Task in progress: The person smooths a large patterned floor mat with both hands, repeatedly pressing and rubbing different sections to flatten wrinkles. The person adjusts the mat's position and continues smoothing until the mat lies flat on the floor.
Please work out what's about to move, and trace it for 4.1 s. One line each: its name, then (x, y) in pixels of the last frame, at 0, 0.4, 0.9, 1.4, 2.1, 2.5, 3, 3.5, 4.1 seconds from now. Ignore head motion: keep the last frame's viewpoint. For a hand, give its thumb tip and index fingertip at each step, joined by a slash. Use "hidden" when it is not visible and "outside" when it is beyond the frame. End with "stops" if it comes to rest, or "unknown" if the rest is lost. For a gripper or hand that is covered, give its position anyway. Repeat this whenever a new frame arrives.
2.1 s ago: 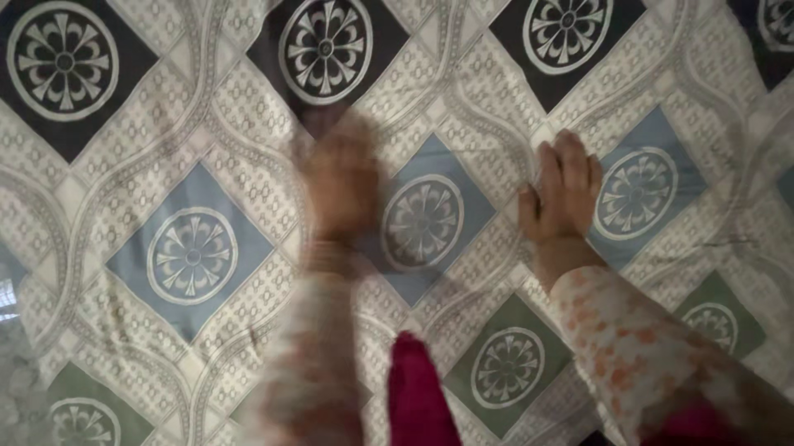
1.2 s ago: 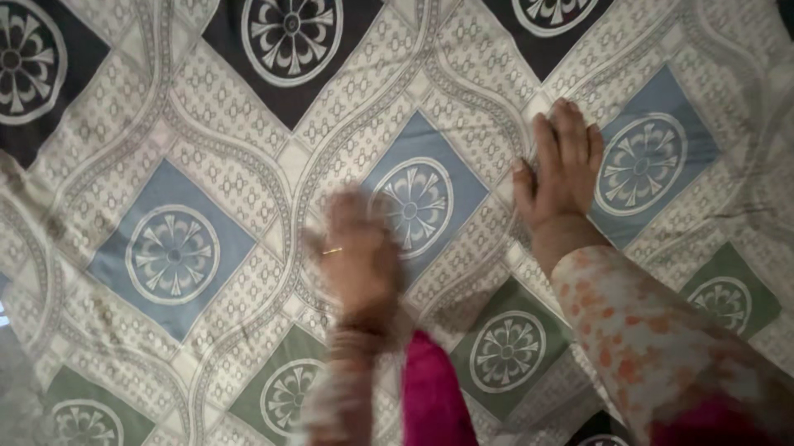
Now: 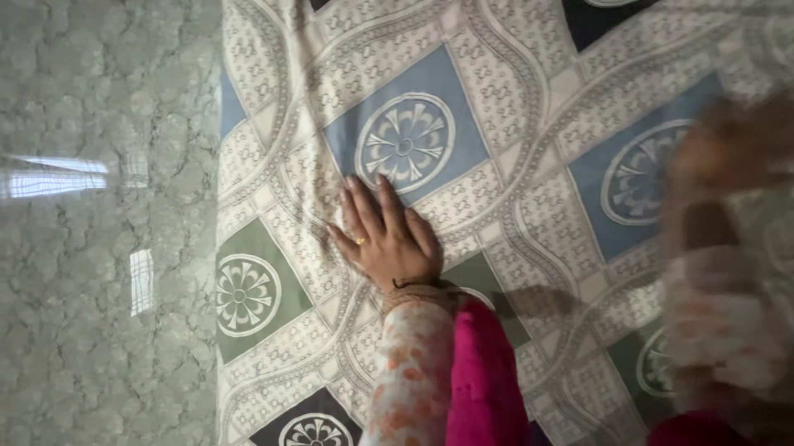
patterned floor mat: (509, 198) (512, 165) (508, 162) (499, 182) (494, 186) (498, 171) (455, 214) (464, 218) (448, 270)
left hand: (409, 212)/(378, 176) (418, 210)/(384, 181) (408, 210)/(377, 173) (411, 210)/(379, 173) (410, 209)/(379, 174) (490, 260)/(503, 215) (254, 170)/(228, 136) (317, 284)/(302, 242) (310, 287)/(302, 246)
right hand: (717, 91)/(788, 79) (287, 189)/(257, 128) (641, 134)/(688, 99) (504, 171)/(519, 130) (468, 243)/(496, 204) (470, 238)/(502, 201) (470, 244)/(499, 202) (469, 242)/(499, 201) (479, 239)/(511, 204)

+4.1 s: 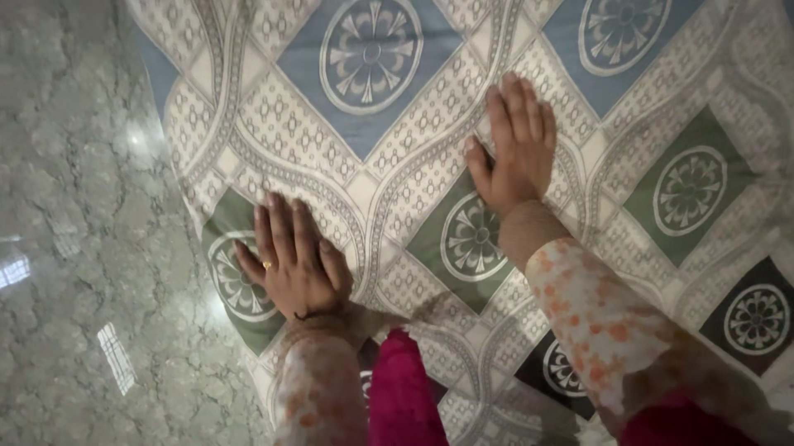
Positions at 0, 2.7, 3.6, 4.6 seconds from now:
patterned floor mat: (459, 173) (454, 186) (388, 166) (356, 175)
left hand: (323, 238)/(298, 199) (323, 237)/(293, 196) (326, 261)/(312, 208) (175, 140)/(160, 109)
right hand: (477, 136)/(498, 88) (343, 151)/(359, 108) (281, 155)/(288, 105) (338, 82)/(400, 69)

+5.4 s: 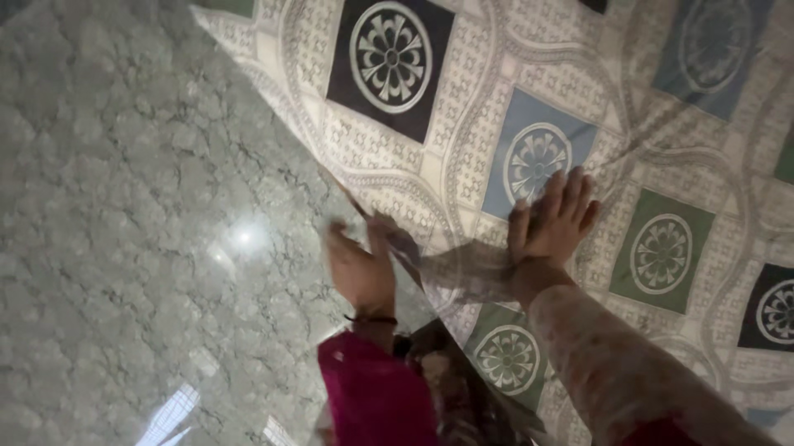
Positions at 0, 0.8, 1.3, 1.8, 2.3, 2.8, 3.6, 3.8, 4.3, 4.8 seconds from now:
patterned floor mat: (583, 149) (535, 65) (505, 28) outside outside outside outside outside outside outside
left hand: (377, 222)/(351, 221) (357, 64)/(301, 41) (358, 58)/(300, 37) (357, 62)/(300, 41) (355, 60)/(299, 43) (355, 52)/(299, 25) (333, 19)/outside outside outside outside
right hand: (522, 204)/(560, 170) (521, 199)/(559, 169) (549, 154)/(592, 118) outside outside outside outside outside outside outside

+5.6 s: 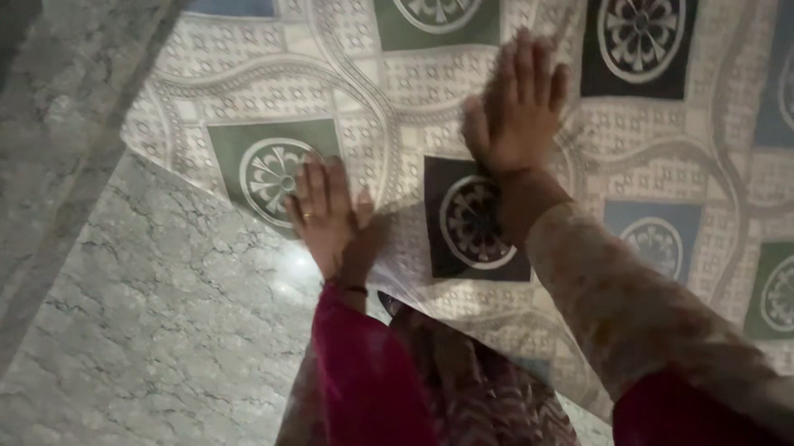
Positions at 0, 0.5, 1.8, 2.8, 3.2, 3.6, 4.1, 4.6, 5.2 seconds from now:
patterned floor mat: (447, 149) (567, 198) (720, 223) (707, 169) (696, 168) (696, 156) (714, 165) (670, 165) (631, 137)
left hand: (366, 191)/(333, 156) (363, 219)/(326, 186) (701, 278)/(695, 181) (711, 277)/(671, 181) (712, 284)/(670, 180) (711, 284)/(661, 183) (707, 282)/(663, 180) (705, 282)/(651, 185) (704, 275)/(667, 180)
right hand: (475, 104)/(506, 43) (437, 319)/(432, 267) (697, 274)/(740, 242) (728, 186)/(778, 143) outside (792, 210)/outside outside outside (663, 122)/(759, 43)

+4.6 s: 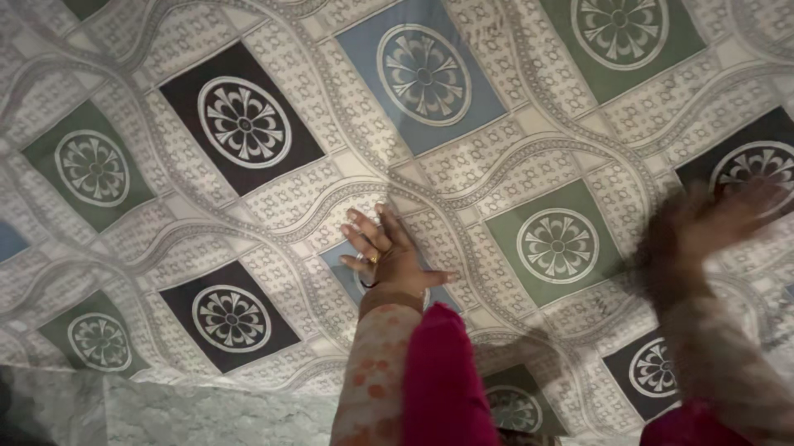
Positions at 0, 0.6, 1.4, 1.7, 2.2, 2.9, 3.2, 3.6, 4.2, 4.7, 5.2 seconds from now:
patterned floor mat: (397, 180) (315, 191) (298, 148) (267, 147) (262, 155) (281, 159) (283, 125) (349, 50) (408, 97) (426, 133) (450, 180)
left hand: (455, 277)/(375, 211) (445, 274)/(381, 203) (255, 173)/(240, 128) (155, 136)/(115, 109) (47, 226)/outside (344, 142)/(304, 97) (379, 70)/(314, 51) (388, 88)/(315, 54) (388, 99)/(308, 57) (391, 97)/(309, 53) (387, 98)/(304, 49)
right hand: (696, 184)/(755, 176) (325, 172)/(359, 72) (347, 164)/(387, 76) (351, 170)/(394, 78) (356, 168)/(397, 76) (378, 147)/(388, 76) (327, 153)/(352, 96) (399, 110)/(408, 62) (732, 29)/outside (747, 179)/outside (714, 200)/outside

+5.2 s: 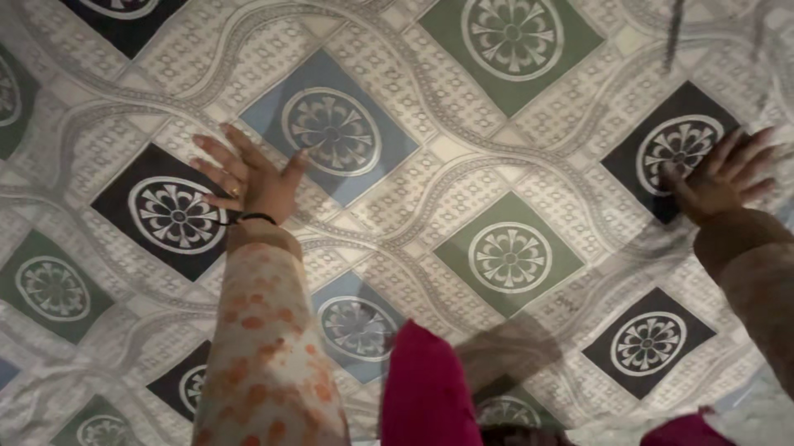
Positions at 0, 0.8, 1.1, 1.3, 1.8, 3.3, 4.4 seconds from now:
patterned floor mat: (397, 211) (431, 186) (478, 203) (512, 219) (568, 240) (525, 303) (503, 326)
left hand: (313, 152)/(219, 128) (622, 227)/(548, 177) (672, 249)/(598, 184) (678, 254)/(601, 186) (682, 254)/(609, 180) (650, 377)/(614, 344) (540, 405)/(492, 420)
right hand: (662, 166)/(742, 129) (642, 175)/(727, 126) (646, 179)/(722, 128) (655, 189)/(721, 131) (662, 212)/(704, 134) (637, 352)/(628, 318) (602, 429)/(576, 400)

